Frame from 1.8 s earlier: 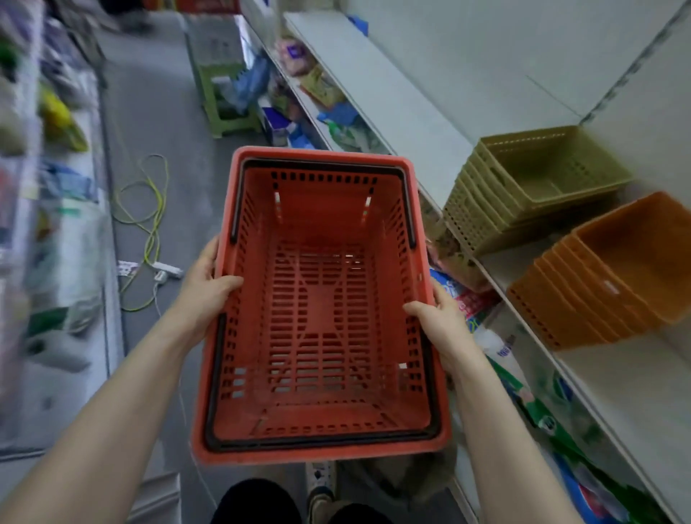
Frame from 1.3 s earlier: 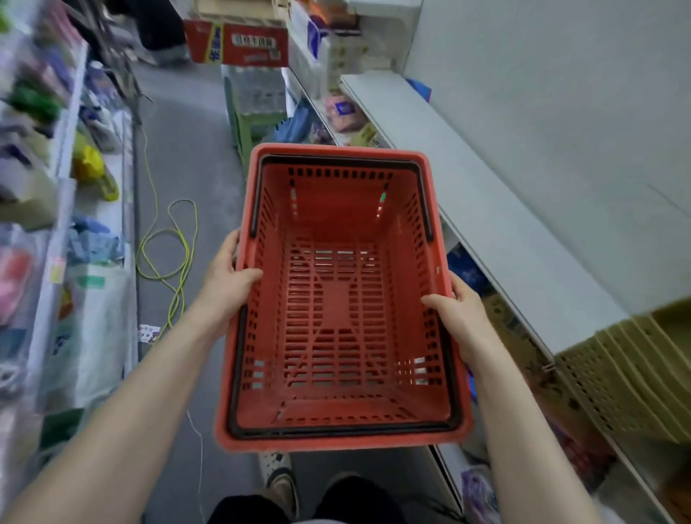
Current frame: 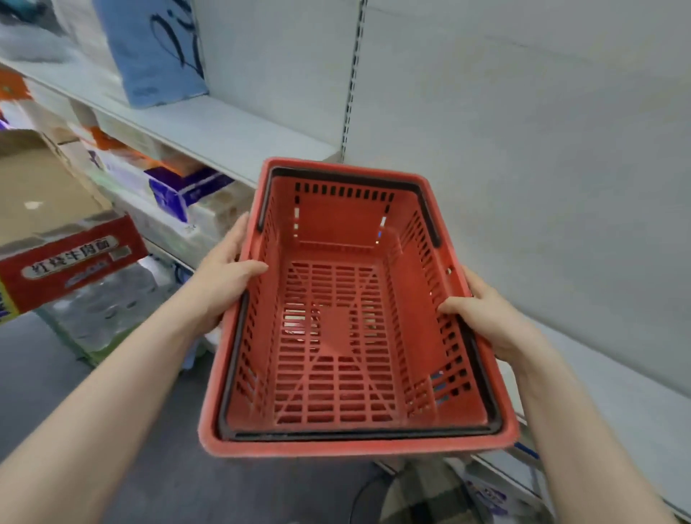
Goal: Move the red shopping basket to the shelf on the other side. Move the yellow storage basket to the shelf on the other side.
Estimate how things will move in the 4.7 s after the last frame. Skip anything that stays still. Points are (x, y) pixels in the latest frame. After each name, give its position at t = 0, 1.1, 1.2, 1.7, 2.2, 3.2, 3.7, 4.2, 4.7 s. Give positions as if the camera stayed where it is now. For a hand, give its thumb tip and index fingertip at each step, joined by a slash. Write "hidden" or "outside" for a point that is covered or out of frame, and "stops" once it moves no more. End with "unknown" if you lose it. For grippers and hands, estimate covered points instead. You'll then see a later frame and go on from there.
stack of red shopping baskets: (348, 313) (385, 270) (389, 270) (396, 252) (402, 241) (417, 236) stops
left hand: (258, 269)/(263, 210) (323, 252)/(325, 231) (320, 257)/(318, 233) (342, 250)/(346, 225) (347, 223)/(352, 210) (383, 330)/(399, 326) outside outside outside
right hand: (445, 310)/(433, 268) (456, 278)/(504, 258) (420, 278)/(474, 268) (423, 316)/(429, 287) (430, 259)/(460, 248) (472, 433)/(497, 422) outside outside outside

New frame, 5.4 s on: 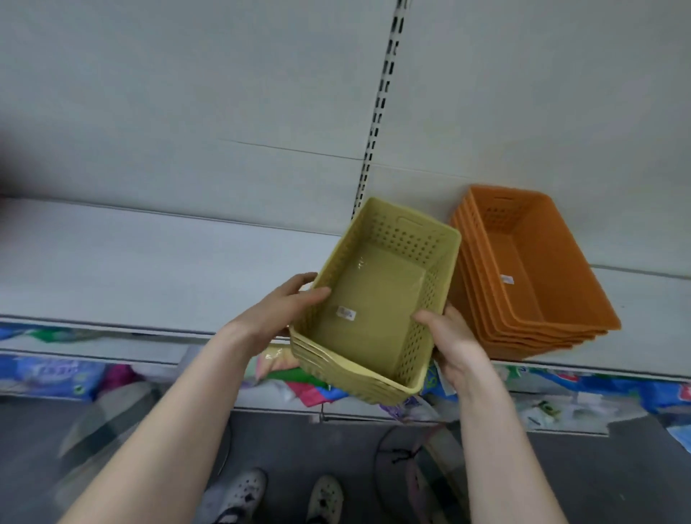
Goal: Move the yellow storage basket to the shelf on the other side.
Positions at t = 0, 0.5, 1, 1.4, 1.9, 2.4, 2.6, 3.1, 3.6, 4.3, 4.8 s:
stack of yellow storage baskets: (376, 300) (313, 279) outside outside outside outside outside outside outside outside outside
left hand: (330, 293)/(330, 283) (248, 292)/(265, 285) outside outside outside unknown
right hand: (410, 320)/(411, 299) (359, 297)/(348, 255) outside outside outside outside unknown

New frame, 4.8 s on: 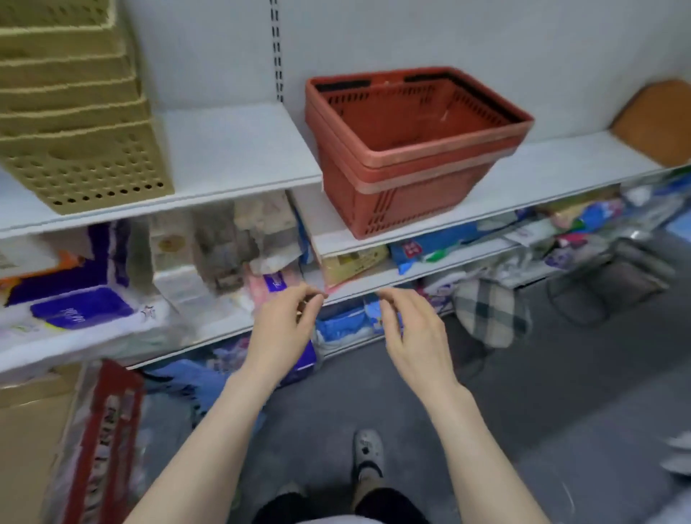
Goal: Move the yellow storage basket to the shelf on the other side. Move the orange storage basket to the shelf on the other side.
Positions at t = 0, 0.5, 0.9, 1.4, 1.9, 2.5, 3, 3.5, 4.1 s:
stack of orange storage baskets: (659, 121) (659, 121) (659, 121) (659, 121) (659, 121) (659, 121) (661, 129) (660, 137) (641, 153)
left hand: (319, 299)/(323, 300) (571, 299)/(568, 305) outside/(689, 258) outside outside outside outside/(683, 105) outside outside
right hand: (387, 304)/(380, 296) (633, 328)/(619, 322) outside outside outside outside outside outside outside

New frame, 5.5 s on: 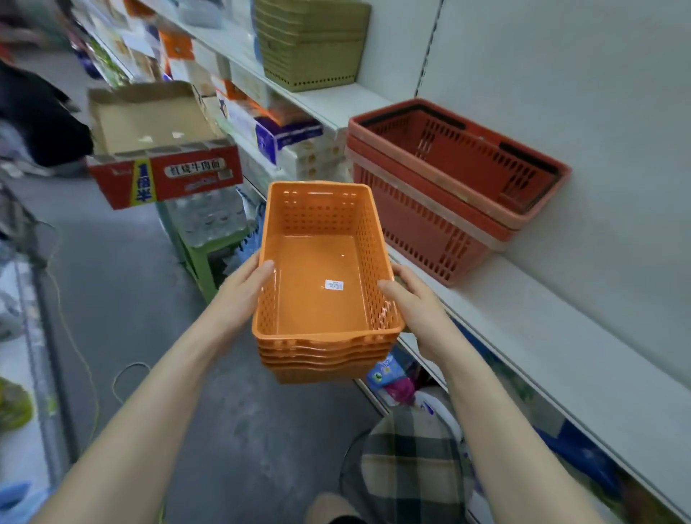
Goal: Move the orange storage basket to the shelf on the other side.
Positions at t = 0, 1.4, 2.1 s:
stack of orange storage baskets: (324, 279) (320, 46) (340, 48)
left hand: (272, 256)/(284, 241) (292, 44)/outside (310, 39)/outside
right hand: (380, 280)/(374, 265) (311, 7)/outside (330, 45)/(353, 32)

